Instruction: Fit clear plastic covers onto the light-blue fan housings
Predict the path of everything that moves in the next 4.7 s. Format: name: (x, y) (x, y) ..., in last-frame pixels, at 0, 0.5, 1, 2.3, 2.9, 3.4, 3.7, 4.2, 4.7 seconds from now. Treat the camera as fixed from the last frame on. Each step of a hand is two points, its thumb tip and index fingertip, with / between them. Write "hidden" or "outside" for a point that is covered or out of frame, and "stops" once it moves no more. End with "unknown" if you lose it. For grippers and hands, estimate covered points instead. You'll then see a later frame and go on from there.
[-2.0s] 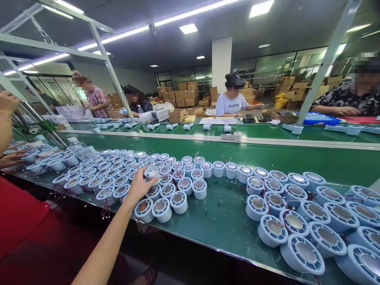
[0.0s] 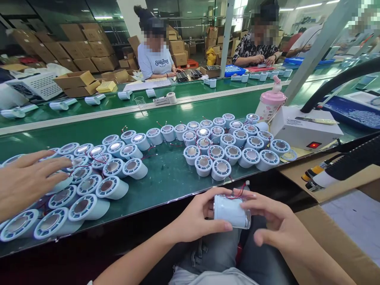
light-blue fan housing: (229, 212) (232, 217) (233, 218) (285, 183) (277, 225) (278, 219) (281, 222) (283, 225) (281, 204)
clear plastic cover: (242, 214) (244, 219) (245, 221) (297, 189) (300, 233) (301, 224) (304, 227) (306, 230) (298, 211)
left hand: (234, 233)/(234, 196) (236, 252)/(239, 195) (235, 253)/(237, 195) (294, 182)/(292, 172) (282, 257)/(293, 203) (279, 253)/(296, 198) (285, 259)/(301, 199) (290, 265)/(305, 204) (297, 214)/(291, 183)
right hand: (247, 227)/(241, 210) (247, 234)/(241, 208) (249, 232)/(241, 205) (295, 195)/(296, 187) (294, 251)/(301, 222) (311, 232)/(290, 206) (315, 215)/(290, 208) (302, 201)/(289, 233) (287, 199)/(278, 206)

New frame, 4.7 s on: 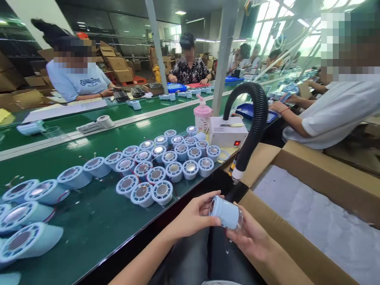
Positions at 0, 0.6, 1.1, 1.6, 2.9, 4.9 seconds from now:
light-blue fan housing: (224, 212) (233, 190) (218, 224) (203, 235) (194, 237) (92, 148)
clear plastic cover: (233, 216) (238, 194) (227, 226) (210, 235) (200, 236) (96, 150)
light-blue fan housing: (127, 186) (127, 186) (127, 186) (127, 186) (127, 186) (118, 204)
left hand: (224, 225)/(223, 192) (233, 194)/(232, 181) (217, 250)/(218, 206) (206, 270)/(209, 210) (192, 260)/(196, 211) (126, 191)/(110, 197)
right hand: (230, 203)/(221, 218) (230, 187)/(230, 200) (229, 207)/(220, 238) (228, 252)/(218, 218) (216, 257)/(208, 213) unknown

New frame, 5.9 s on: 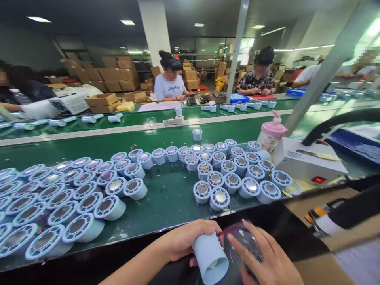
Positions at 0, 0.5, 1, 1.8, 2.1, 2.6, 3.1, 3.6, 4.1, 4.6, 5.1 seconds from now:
light-blue fan housing: (210, 257) (241, 247) (255, 240) (266, 252) (270, 258) (271, 260) (273, 264) (274, 266) (274, 271) (275, 273) (273, 265)
clear plastic cover: (242, 247) (281, 242) (280, 250) (286, 257) (291, 262) (291, 265) (295, 270) (293, 272) (291, 277) (290, 279) (284, 269)
left hand: (216, 228)/(220, 245) (249, 237)/(252, 242) (262, 279)/(260, 231) outside/(266, 231) outside/(271, 237) outside/(269, 238) outside/(269, 238) outside/(270, 243) outside/(275, 248) outside/(277, 256) outside/(264, 242)
right hand: (247, 259)/(228, 243) (266, 257)/(259, 235) (268, 247)/(270, 266) (276, 279)/(271, 250) (282, 282)/(272, 251) (287, 267)/(273, 253) outside/(275, 258) (292, 273)/(274, 260) (282, 247)/(265, 262) (275, 251)/outside outside/(275, 274)

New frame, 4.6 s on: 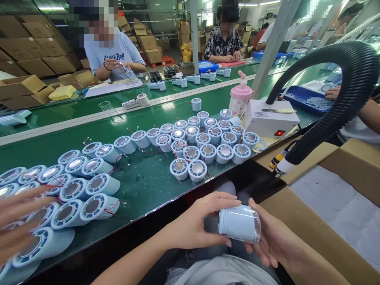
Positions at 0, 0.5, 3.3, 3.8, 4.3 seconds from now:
light-blue fan housing: (237, 223) (234, 219) (166, 101) stops
clear plastic cover: (248, 226) (240, 221) (167, 103) stops
light-blue fan housing: (164, 142) (164, 142) (153, 147) (140, 169) (192, 233)
left hand: (234, 253)/(244, 206) (235, 241)/(234, 198) (159, 154)/(157, 147) (152, 179)/(157, 161) (198, 206)/(203, 215)
right hand: (245, 201)/(248, 245) (249, 237)/(243, 220) unknown

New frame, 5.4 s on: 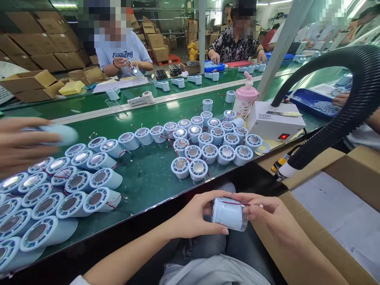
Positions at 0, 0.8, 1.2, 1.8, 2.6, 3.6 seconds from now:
light-blue fan housing: (228, 214) (230, 220) (231, 220) (233, 223) (234, 224) (236, 231)
clear plastic cover: (239, 216) (243, 222) (244, 223) (244, 226) (246, 226) (243, 232)
left hand: (231, 238)/(232, 198) (230, 251)/(236, 199) (231, 253)/(237, 199) (229, 261)/(241, 203) (229, 255)/(244, 209) (228, 266)/(238, 202)
right hand: (245, 212)/(239, 212) (245, 238)/(239, 204) (245, 238)/(241, 205) (249, 230)/(241, 206) (242, 202)/(237, 232) (244, 245)/(238, 218)

